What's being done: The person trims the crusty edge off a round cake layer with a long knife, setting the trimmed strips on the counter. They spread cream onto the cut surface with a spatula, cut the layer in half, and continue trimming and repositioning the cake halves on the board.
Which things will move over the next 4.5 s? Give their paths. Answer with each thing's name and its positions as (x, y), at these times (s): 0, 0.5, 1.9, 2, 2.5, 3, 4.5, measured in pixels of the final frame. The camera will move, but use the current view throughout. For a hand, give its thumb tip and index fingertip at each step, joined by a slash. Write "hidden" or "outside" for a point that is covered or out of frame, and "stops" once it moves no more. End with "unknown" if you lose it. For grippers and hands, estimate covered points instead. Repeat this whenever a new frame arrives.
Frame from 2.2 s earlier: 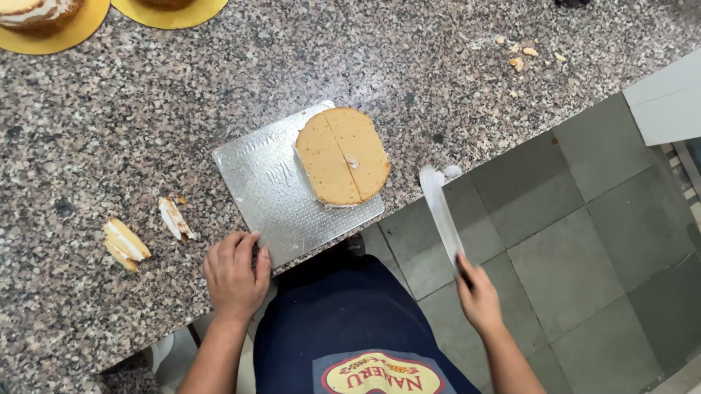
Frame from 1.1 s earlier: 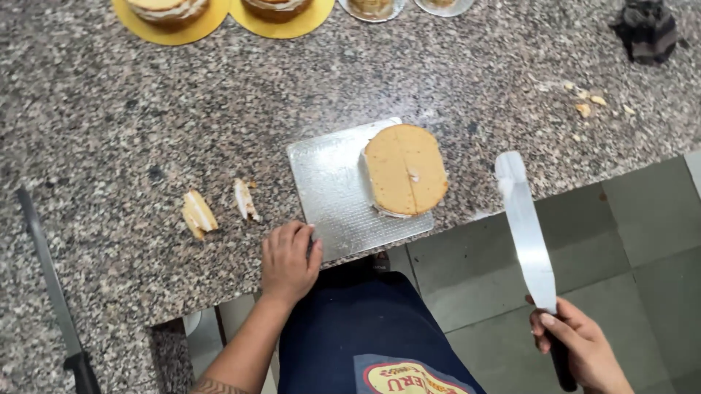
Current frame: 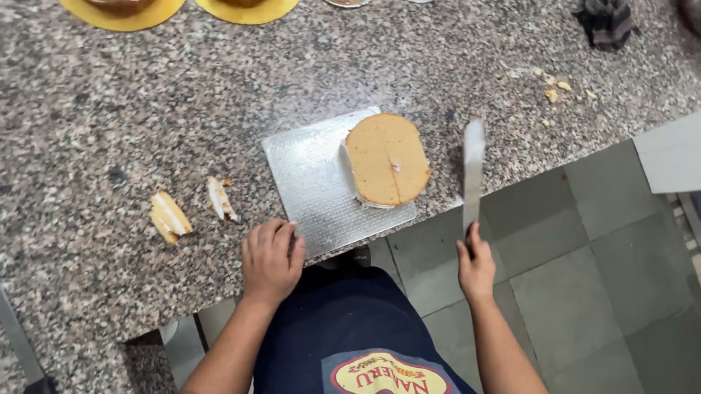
metal icing spatula with black handle: (472, 197) (536, 260) (427, 161) (416, 147) (413, 140) (412, 146) hidden
left hand: (300, 238)/(292, 225) (303, 239)/(292, 223) (300, 245)/(291, 239) (300, 245)/(291, 239) (300, 244)/(292, 240) (301, 241)/(293, 238) (300, 238)/(292, 231)
right hand: (462, 244)/(478, 223) (533, 297)/(542, 275) (468, 149)/(443, 149) (452, 139)/(434, 141) (449, 124)/(432, 125) (455, 139)/(429, 136) unknown

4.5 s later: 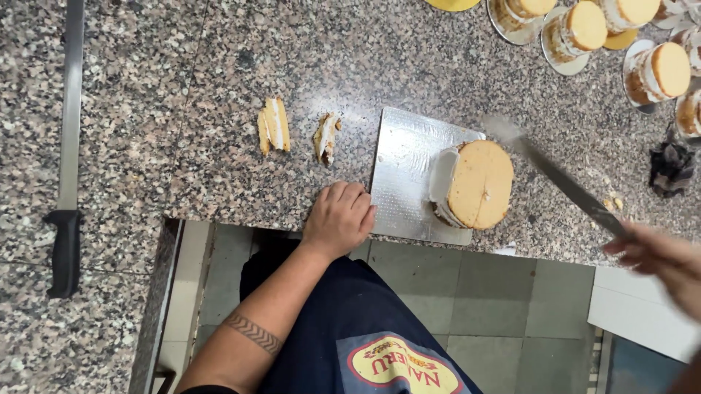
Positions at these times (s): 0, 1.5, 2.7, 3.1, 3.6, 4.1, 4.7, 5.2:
metal icing spatula with black handle: hidden (497, 330) (475, 311) (471, 315) (460, 260) (465, 262) (451, 259) (411, 245)
half-round sponge cake with cream spot: (497, 187) (497, 187) (497, 187) (497, 187) (492, 189) (498, 201) (477, 183) (420, 175)

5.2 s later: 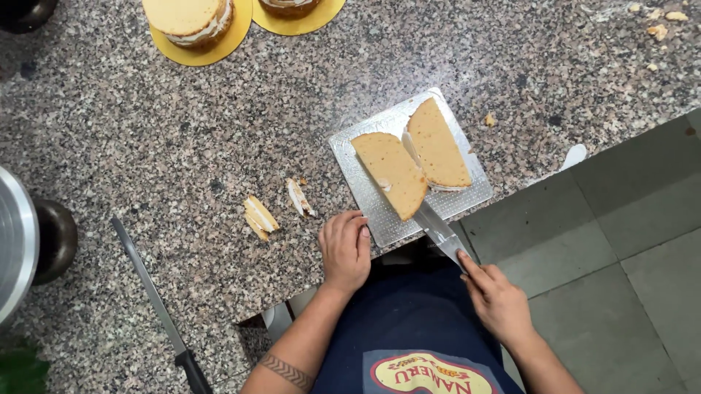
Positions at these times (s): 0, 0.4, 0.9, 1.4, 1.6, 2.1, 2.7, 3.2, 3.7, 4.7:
metal icing spatula with black handle: (437, 230) (431, 237) (431, 239) (439, 252) (467, 280) (545, 233) (502, 126) (519, 120) stops
half-round sponge cake with cream spot: (391, 173) (394, 174) (395, 177) (395, 180) (395, 180) (390, 180) (389, 178) (400, 172) (405, 168) (409, 175)
half-round sponge cake: (437, 144) (437, 144) (437, 144) (437, 144) (437, 144) (437, 144) (437, 144) (448, 153) (444, 152) (450, 160)
left hand: (366, 231)/(364, 220) (403, 241)/(359, 189) (415, 226)/(371, 183) (412, 223)/(370, 183) (411, 221)/(368, 183) (410, 231)/(363, 184) (381, 226)/(338, 193) (379, 189)/(358, 158) (386, 173)/(364, 142) (387, 179)/(366, 148)
right hand: (464, 280)/(461, 253) (452, 294)/(450, 261) (452, 297)/(449, 264) (465, 311)/(462, 278) (498, 334)/(492, 300) (554, 303)/(559, 270) (513, 178)/(521, 150) (472, 127)/(458, 103) (468, 134)/(453, 108) (471, 131)/(452, 111)

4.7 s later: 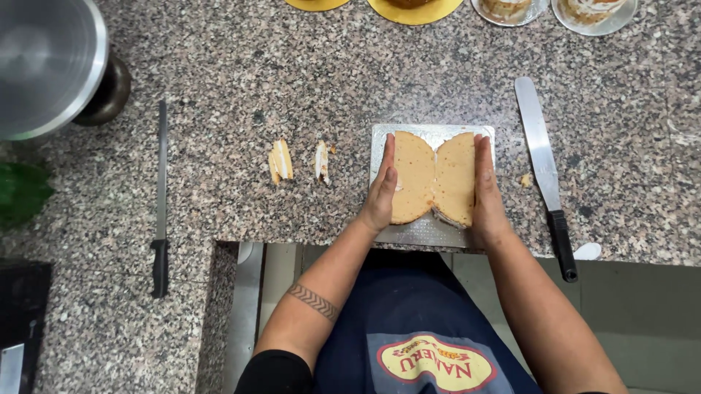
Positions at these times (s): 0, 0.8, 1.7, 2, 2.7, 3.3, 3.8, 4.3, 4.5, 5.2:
metal icing spatula with black handle: (545, 177) (545, 177) (545, 177) (545, 177) (545, 166) (520, 196) (614, 258) (617, 282) (581, 309) (508, 216)
square silver cake board: (433, 185) (433, 185) (433, 185) (433, 185) (433, 185) (433, 185) (433, 185) (433, 185) (420, 169) (456, 169)
half-round sponge cake with cream spot: (413, 177) (400, 163) (400, 163) (400, 163) (400, 163) (400, 163) (400, 163) (400, 163) (394, 162) (437, 172)
half-round sponge cake: (455, 178) (447, 160) (447, 160) (447, 160) (447, 160) (447, 160) (447, 160) (447, 160) (444, 155) (491, 152)
left hand: (390, 170)/(387, 137) (382, 313)/(392, 304) (342, 367)/(353, 357) (306, 355)/(302, 344) (337, 316)/(328, 313) (359, 258)/(361, 251) (358, 243)/(340, 207) (361, 243)/(345, 202) (359, 244)/(343, 204) (374, 203)/(375, 192)
right hand: (487, 159)/(481, 136) (452, 312)/(428, 306) (423, 367)/(419, 347) (443, 359)/(447, 343) (543, 254)/(565, 241) (512, 267)/(496, 252) (577, 290)/(565, 284) (612, 321)/(627, 303) (590, 344)/(594, 324) (514, 260)/(516, 228)

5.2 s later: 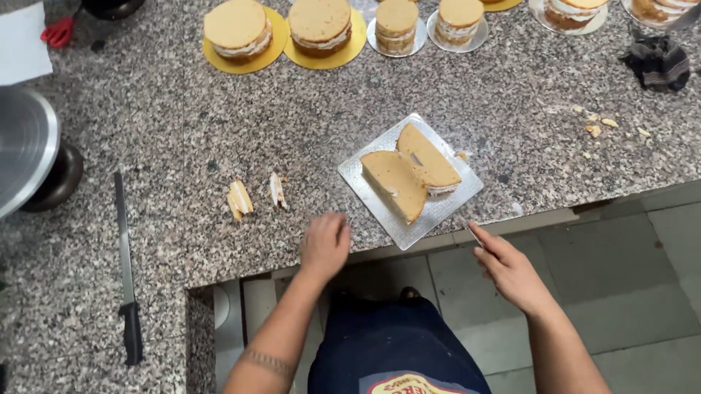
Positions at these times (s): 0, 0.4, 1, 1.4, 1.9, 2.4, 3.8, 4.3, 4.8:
metal icing spatula with black handle: (460, 213) (463, 226) (492, 230) (456, 209) (512, 199) (547, 296) (539, 265) (459, 238) (442, 253)
left hand: (347, 231)/(346, 221) (343, 224)/(339, 210) (340, 223)/(336, 209) (338, 222)/(335, 209) (335, 226)/(332, 212) (335, 227)/(331, 213) (460, 265)/(461, 250) (388, 303)/(388, 295) (328, 249)/(331, 242)
right hand: (477, 251)/(472, 224) (494, 266)/(483, 239) (531, 271)/(518, 243) (499, 246)/(488, 221) (508, 245)/(520, 225) (564, 340)/(570, 313) (552, 299)/(542, 284) (495, 289)/(484, 260) (480, 296)/(467, 266)

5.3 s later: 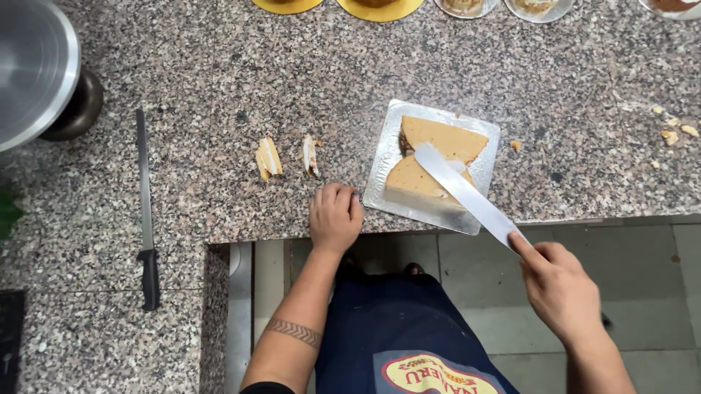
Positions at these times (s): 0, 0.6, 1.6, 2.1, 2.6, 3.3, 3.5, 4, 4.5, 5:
metal icing spatula with black handle: (493, 219) (481, 236) (510, 240) (537, 238) (535, 277) (511, 253) (461, 256) (524, 207) (537, 299) (558, 207)
right hand: (525, 265)/(514, 236) (515, 292)/(510, 260) (525, 272)/(520, 247) (525, 281)/(540, 262) (540, 330)/(551, 305) (526, 313)/(529, 281) (486, 319)/(485, 286) (511, 260)/(529, 239) (533, 347)/(549, 324) (550, 244)/(535, 242)

